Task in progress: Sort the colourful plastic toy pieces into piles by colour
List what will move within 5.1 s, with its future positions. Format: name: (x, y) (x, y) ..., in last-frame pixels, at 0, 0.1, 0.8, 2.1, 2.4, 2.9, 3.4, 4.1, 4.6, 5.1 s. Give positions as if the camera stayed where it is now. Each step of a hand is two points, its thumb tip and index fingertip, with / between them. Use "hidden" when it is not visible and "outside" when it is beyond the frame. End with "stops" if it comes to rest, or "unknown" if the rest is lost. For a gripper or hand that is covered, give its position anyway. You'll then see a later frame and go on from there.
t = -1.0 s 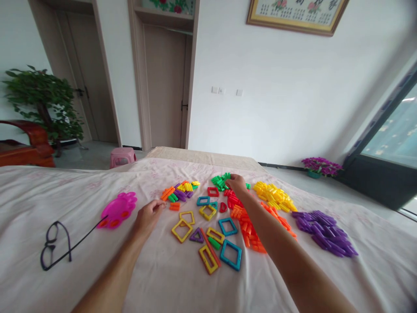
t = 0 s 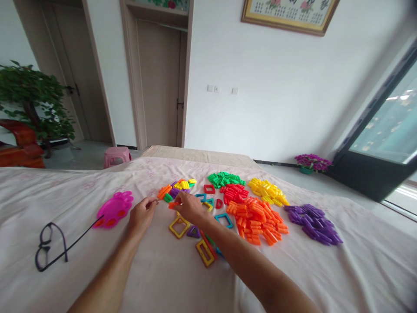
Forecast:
orange plastic block: (167, 189) (167, 189) (167, 189) (188, 210) (201, 223) (238, 200) hidden hidden hidden hidden
orange plastic block: (162, 194) (162, 194) (162, 194) (180, 207) (193, 217) (186, 212) (192, 209) hidden hidden hidden
left hand: (156, 202)/(157, 200) (156, 202)/(157, 201) (157, 203)/(158, 202) (181, 209)/(181, 203) (195, 219)/(193, 215) (184, 210)/(182, 206) (189, 211)/(185, 206) (167, 203)/(166, 202) (168, 203)/(168, 203) (164, 203)/(164, 203)
right hand: (175, 207)/(178, 202) (180, 205)/(183, 201) (268, 197)/(268, 197) (204, 217)/(203, 205) (202, 220)/(198, 219) (239, 204)/(234, 203) (234, 203)/(229, 199) (254, 198)/(249, 197) (246, 196)/(249, 205) (249, 199)/(253, 208)

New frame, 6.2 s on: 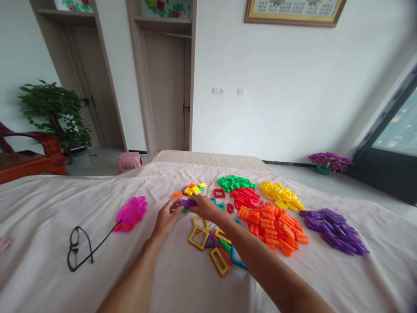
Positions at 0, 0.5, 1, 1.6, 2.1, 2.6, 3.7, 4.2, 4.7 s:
purple plastic block: (192, 203) (197, 210) (261, 194) hidden hidden hidden hidden hidden hidden
purple plastic block: (184, 203) (184, 210) (182, 212) (184, 210) (190, 214) (250, 195) hidden hidden hidden
yellow plastic block: (195, 190) (195, 190) (195, 190) (195, 190) (195, 190) (195, 190) (196, 188) (213, 183) (281, 186)
left hand: (182, 206)/(182, 199) (182, 206)/(183, 205) (186, 213)/(185, 207) (185, 212)/(183, 207) (188, 213)/(186, 213) (170, 205)/(171, 208) (174, 207)/(173, 210) stops
right hand: (190, 210)/(188, 204) (199, 214)/(198, 213) (260, 199)/(258, 197) (298, 203)/(293, 198) (194, 217)/(191, 209) (256, 199)/(251, 195) (199, 193)/(196, 187) (215, 185)/(214, 179) (283, 187)/(282, 184)

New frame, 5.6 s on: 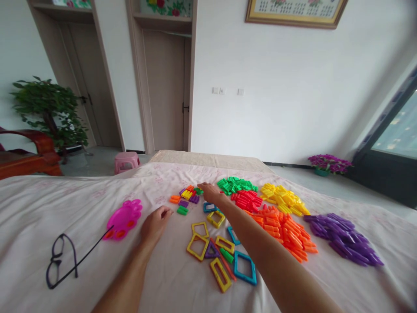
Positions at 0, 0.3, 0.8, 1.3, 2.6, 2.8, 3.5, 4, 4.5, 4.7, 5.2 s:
yellow plastic block: (200, 188) (211, 186) (278, 185) hidden hidden hidden hidden hidden hidden hidden hidden
green plastic block: (198, 191) (198, 191) (198, 191) (198, 191) (202, 191) (218, 178) hidden hidden hidden hidden hidden
yellow plastic block: (186, 195) (186, 195) (186, 195) (186, 195) (186, 195) (186, 195) (186, 195) (191, 190) (275, 188) hidden hidden
right hand: (206, 193)/(198, 187) (211, 189)/(208, 184) (279, 187)/(278, 181) (229, 188)/(223, 184) (205, 194)/(204, 191) (220, 182)/(220, 178) (196, 196)/(192, 189) (192, 195)/(192, 187) (275, 190)/(277, 182) (282, 188)/(285, 182) (208, 196)/(204, 193)

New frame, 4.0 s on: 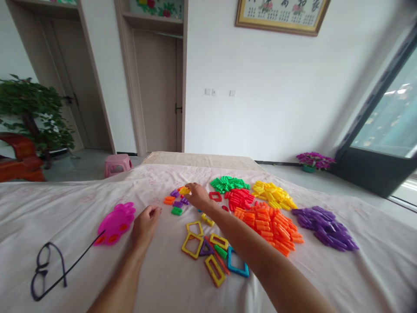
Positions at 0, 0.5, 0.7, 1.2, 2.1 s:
yellow plastic block: (184, 190) (265, 185) hidden hidden hidden
right hand: (186, 195)/(186, 187) (265, 187)/(267, 179) (271, 185)/(274, 179) (201, 195)/(198, 193) (193, 195)/(194, 192)

